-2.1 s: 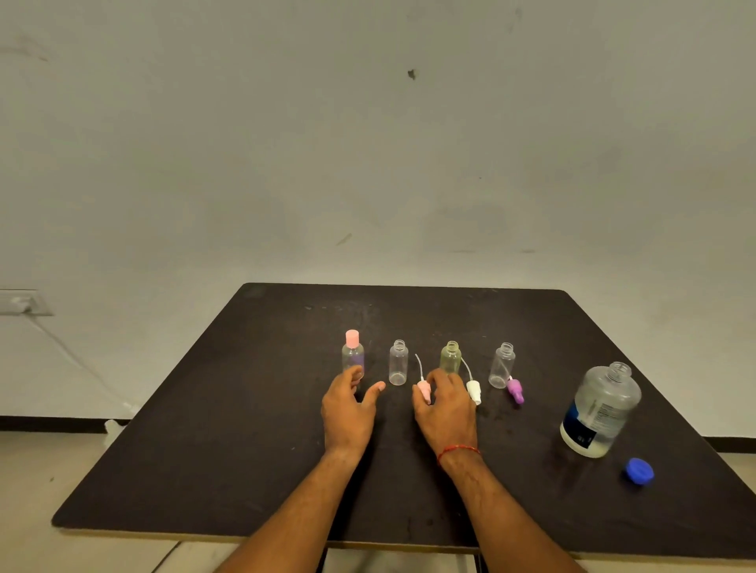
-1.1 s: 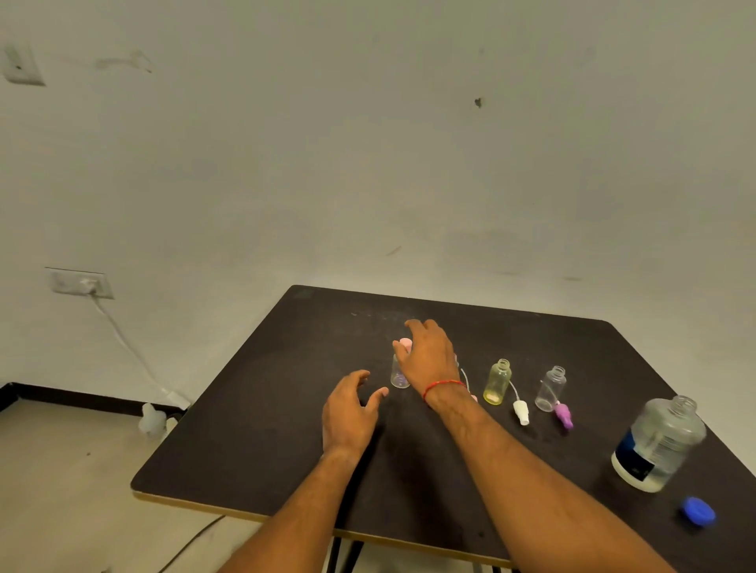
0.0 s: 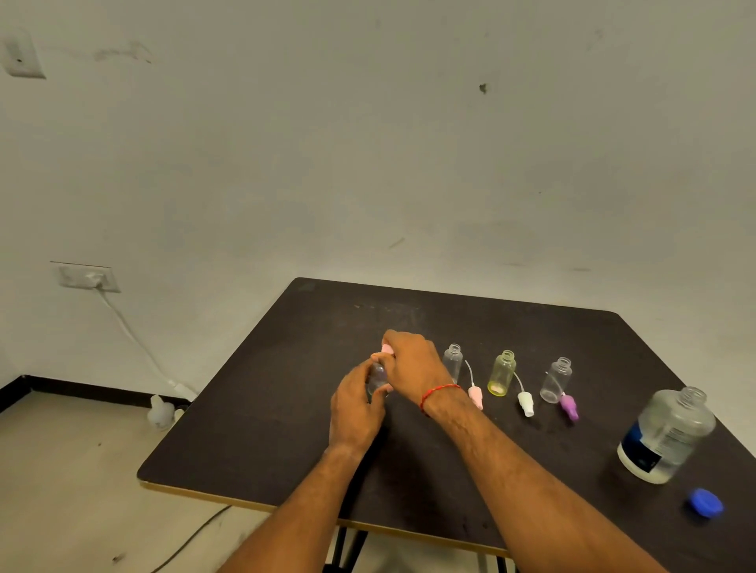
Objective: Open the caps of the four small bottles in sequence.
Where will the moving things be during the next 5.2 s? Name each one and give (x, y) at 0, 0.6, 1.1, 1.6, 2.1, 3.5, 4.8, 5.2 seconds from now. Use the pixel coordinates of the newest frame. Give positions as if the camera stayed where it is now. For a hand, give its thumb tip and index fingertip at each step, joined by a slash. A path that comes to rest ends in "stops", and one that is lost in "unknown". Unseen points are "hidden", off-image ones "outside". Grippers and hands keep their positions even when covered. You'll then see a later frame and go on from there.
small bottle with purple label: (378, 377) (382, 379) (383, 379) (384, 378) (384, 380) (379, 373) (387, 359) (389, 360)
pink cap: (387, 348) (395, 353) (397, 353) (399, 354) (401, 354) (412, 383) (413, 380) (414, 374)
left hand: (386, 384)/(378, 360) (392, 388)/(381, 364) (393, 387)/(380, 365) (396, 388)/(381, 366) (395, 388)/(381, 366) (388, 384)/(374, 361) (394, 370)/(383, 352) (395, 371)/(383, 353)
right hand: (382, 351)/(386, 353) (391, 364)/(387, 356) (394, 367)/(387, 354) (395, 364)/(388, 353) (388, 357)/(393, 356) (413, 387)/(408, 386) (403, 399)/(410, 373) (400, 393)/(413, 366)

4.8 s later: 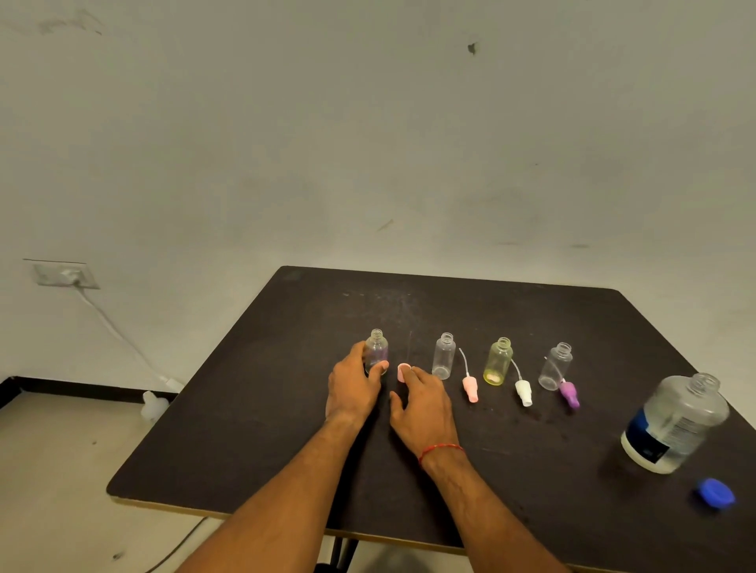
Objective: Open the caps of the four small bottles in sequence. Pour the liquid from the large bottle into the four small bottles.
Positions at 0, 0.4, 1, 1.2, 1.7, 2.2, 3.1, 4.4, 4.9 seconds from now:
left hand: (382, 362)/(371, 344) (383, 363)/(371, 344) (382, 362)/(371, 344) (382, 363)/(371, 344) (382, 364)/(370, 344) (383, 362)/(371, 342) (397, 392)/(396, 386) (568, 377)/(535, 350) (570, 366)/(556, 355)
right hand: (393, 393)/(400, 366) (388, 387)/(402, 358) (387, 389)/(401, 355) (386, 387)/(401, 356) (387, 388)/(402, 361) (387, 389)/(406, 361) (454, 438)/(462, 422) (644, 422)/(716, 409) (639, 423)/(690, 398)

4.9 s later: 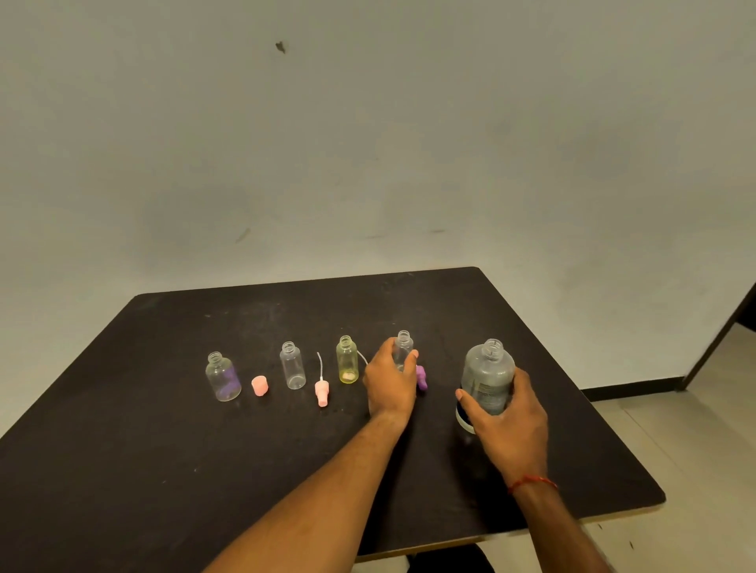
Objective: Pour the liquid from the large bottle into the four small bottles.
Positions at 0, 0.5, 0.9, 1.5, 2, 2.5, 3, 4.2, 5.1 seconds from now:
small clear bottle: (403, 350) (404, 354) (383, 367) (365, 370) (363, 371) (363, 371) (359, 371) (364, 372) (392, 357)
large clear bottle with blue label: (486, 384) (477, 384) (443, 360) (426, 361) (425, 354) (425, 351) (421, 348) (426, 347) (472, 371)
left hand: (412, 350)/(402, 341) (418, 354)/(412, 345) (398, 369)/(397, 346) (379, 375)/(375, 347) (377, 378)/(371, 351) (377, 377)/(367, 348) (374, 378)/(365, 349) (378, 377)/(372, 347) (400, 357)/(390, 345)
right hand: (457, 394)/(497, 362) (449, 395)/(483, 360) (428, 393)/(447, 342) (420, 390)/(428, 329) (425, 384)/(423, 321) (428, 376)/(418, 313) (426, 375)/(414, 309) (432, 370)/(418, 309) (446, 394)/(469, 350)

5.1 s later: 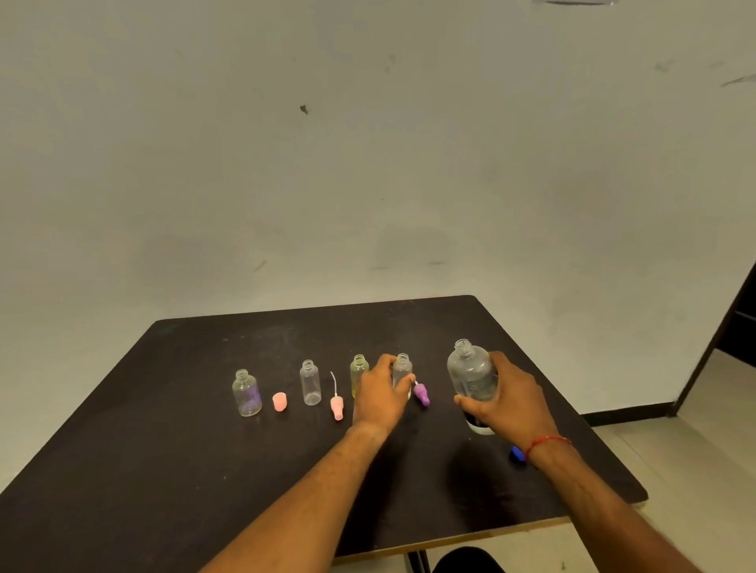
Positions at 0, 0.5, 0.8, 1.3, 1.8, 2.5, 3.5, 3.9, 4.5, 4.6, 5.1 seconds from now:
small yellow bottle: (358, 373) (358, 373) (358, 373) (358, 373) (361, 370) (359, 369) (350, 385) stops
large clear bottle with blue label: (475, 383) (475, 385) (473, 384) (468, 382) (453, 383) (430, 368) (411, 368) (409, 363) stops
left hand: (410, 373)/(400, 363) (408, 371)/(398, 363) (411, 374)/(400, 363) (382, 371)/(376, 368) (371, 371)/(356, 360) (373, 371)/(361, 352) (370, 387)/(358, 362) stops
right hand: (453, 403)/(472, 364) (452, 401)/(476, 364) (452, 400)/(473, 363) (446, 399)/(468, 362) (430, 396)/(453, 360) (411, 392)/(429, 343) (408, 392)/(407, 331) (410, 388)/(403, 327) (412, 382)/(400, 325) stops

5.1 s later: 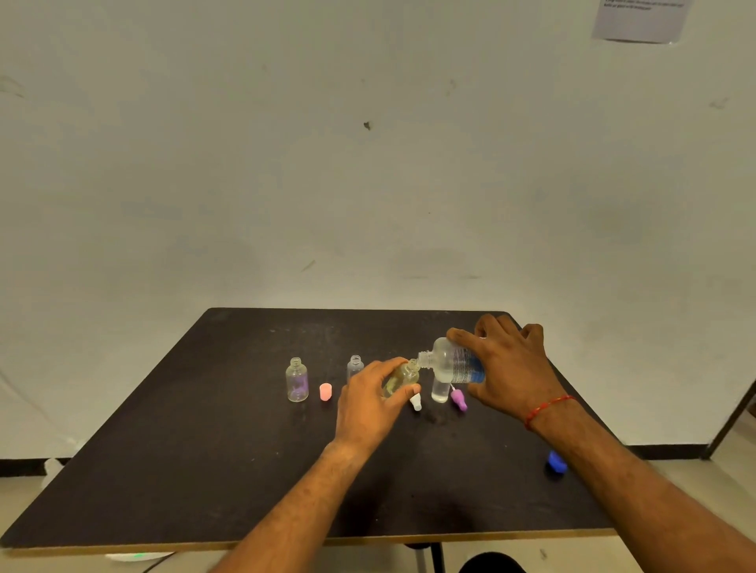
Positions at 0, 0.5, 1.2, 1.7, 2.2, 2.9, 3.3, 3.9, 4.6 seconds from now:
large clear bottle with blue label: (457, 362) (457, 361) (463, 370) (490, 391) (495, 394) (485, 391) (469, 393) (452, 389) (413, 371)
left hand: (418, 382)/(405, 357) (419, 384)/(406, 356) (428, 385)/(415, 360) (405, 375)/(397, 365) (404, 374)/(396, 367) (388, 361)/(380, 354) (364, 372)/(337, 357) (367, 370)/(356, 363) (370, 382)/(364, 361)
right hand: (460, 381)/(450, 328) (463, 380)/(452, 329) (460, 393)/(464, 341) (468, 397)/(492, 370) (476, 403)/(499, 370) (462, 402)/(487, 369) (448, 406)/(472, 369) (432, 402)/(455, 363) (404, 391)/(413, 338)

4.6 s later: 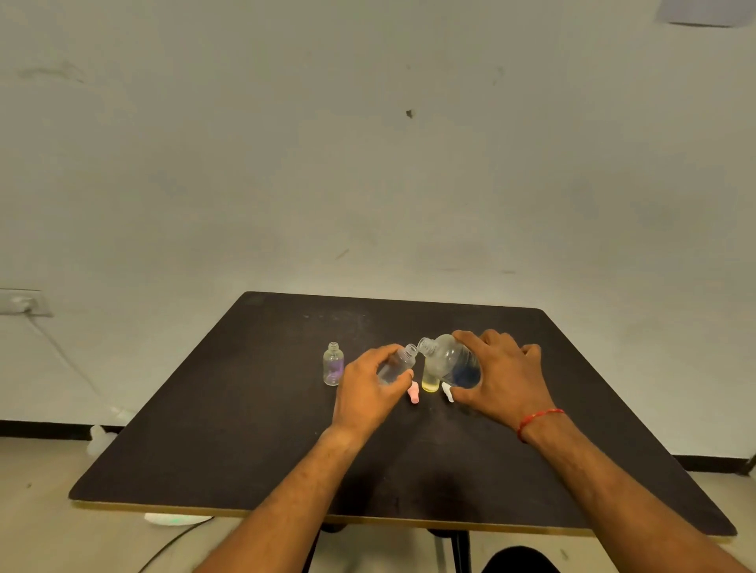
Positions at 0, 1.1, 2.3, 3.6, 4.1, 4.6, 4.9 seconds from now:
large clear bottle with blue label: (455, 362) (451, 351) (450, 350) (456, 358) (477, 374) (486, 386) (483, 385)
left hand: (410, 370)/(404, 349) (407, 372)/(404, 351) (407, 373)/(404, 353) (414, 371)/(407, 348) (396, 367)/(385, 353) stops
right hand: (445, 381)/(455, 329) (457, 372)/(446, 323) (457, 371)/(443, 321) (457, 379)/(457, 331) (457, 386)/(479, 350) (465, 397)/(491, 357) (463, 395)/(490, 357)

